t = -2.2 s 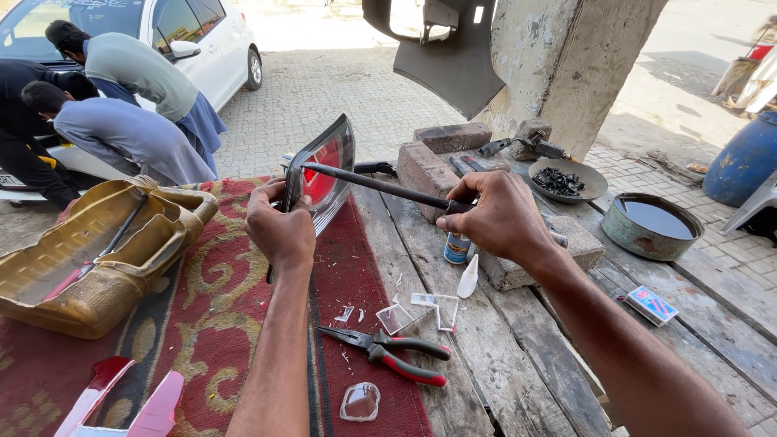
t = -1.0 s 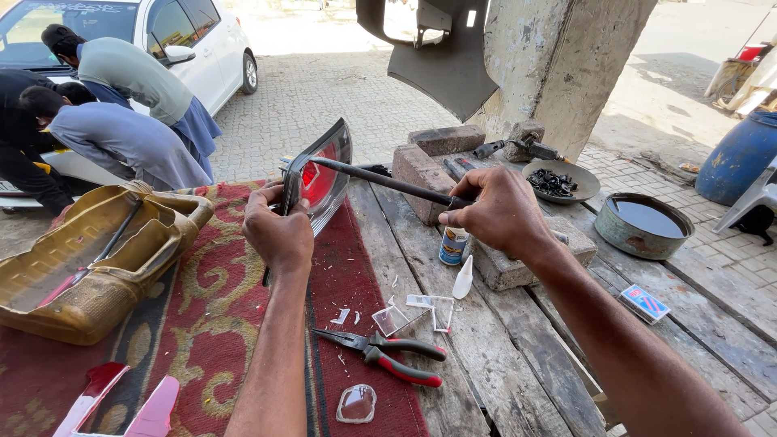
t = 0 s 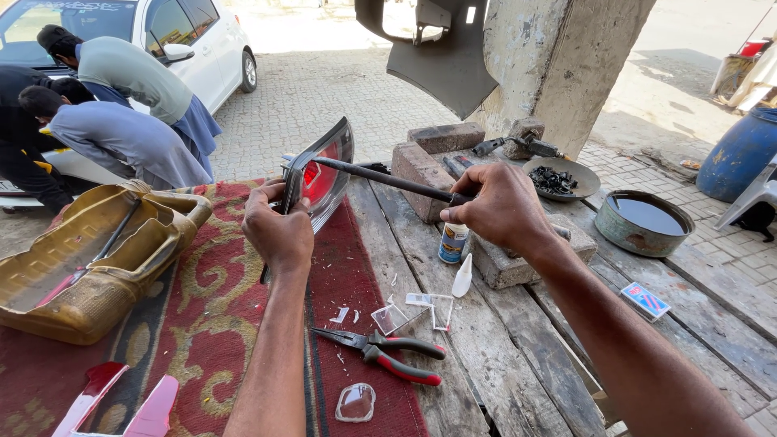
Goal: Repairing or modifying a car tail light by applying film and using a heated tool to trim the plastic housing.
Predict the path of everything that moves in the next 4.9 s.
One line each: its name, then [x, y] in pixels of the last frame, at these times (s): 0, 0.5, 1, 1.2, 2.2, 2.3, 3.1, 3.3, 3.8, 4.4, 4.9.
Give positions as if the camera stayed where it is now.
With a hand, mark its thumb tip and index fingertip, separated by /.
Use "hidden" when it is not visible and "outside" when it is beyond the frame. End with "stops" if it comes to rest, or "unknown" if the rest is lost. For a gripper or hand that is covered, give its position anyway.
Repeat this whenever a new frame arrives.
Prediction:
car tail light with red lens: [319, 180] [320, 179] [319, 179] [319, 178] [320, 179] [320, 179] [320, 179] [320, 179] [319, 179] [317, 182] [353, 203]
long metal heating rod with wooden handle: [437, 194] [438, 194] [432, 198] [430, 200] [440, 194] [440, 194] [434, 199] [439, 196] [436, 197] [465, 165] [505, 184]
left hand: [307, 198]/[286, 189] [307, 198]/[288, 189] [306, 197]/[286, 188] [306, 198]/[285, 188] [307, 198]/[288, 187] [308, 199]/[288, 188] [307, 198]/[288, 189] [308, 198]/[287, 189] [307, 199]/[287, 188] [302, 194]/[281, 187] [328, 202]/[311, 188]
right hand: [447, 213]/[448, 197] [448, 214]/[450, 198] [444, 220]/[444, 201] [446, 222]/[445, 203] [450, 212]/[452, 195] [450, 212]/[452, 196] [448, 220]/[448, 202] [451, 215]/[452, 200] [447, 217]/[448, 199] [472, 193]/[478, 178] [513, 200]/[507, 199]

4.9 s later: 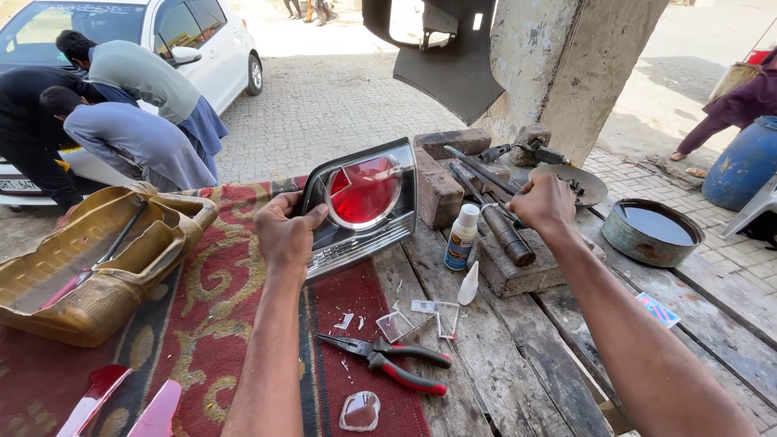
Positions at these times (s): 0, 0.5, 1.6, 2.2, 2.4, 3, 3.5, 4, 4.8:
car tail light with red lens: [357, 208] [356, 208] [353, 209] [355, 209] [356, 209] [357, 208] [359, 208] [372, 206] [372, 216]
long metal heating rod with wooden handle: [510, 191] [516, 165] [492, 160] [498, 160] [501, 160] [504, 159] [511, 167] [532, 186] [546, 201]
left hand: [332, 206]/[315, 192] [332, 201]/[315, 188] [328, 196]/[312, 181] [336, 197]/[319, 181] [336, 197]/[320, 181] [334, 196]/[319, 180] [335, 196]/[319, 182] [348, 202]/[329, 186] [348, 218]/[326, 198]
right hand: [517, 207]/[512, 205] [519, 183]/[524, 166] [499, 177]/[495, 161] [505, 177]/[503, 161] [506, 176]/[502, 162] [515, 173]/[505, 159] [521, 180]/[514, 167] [531, 200]/[532, 192] [405, 153]/[411, 146]

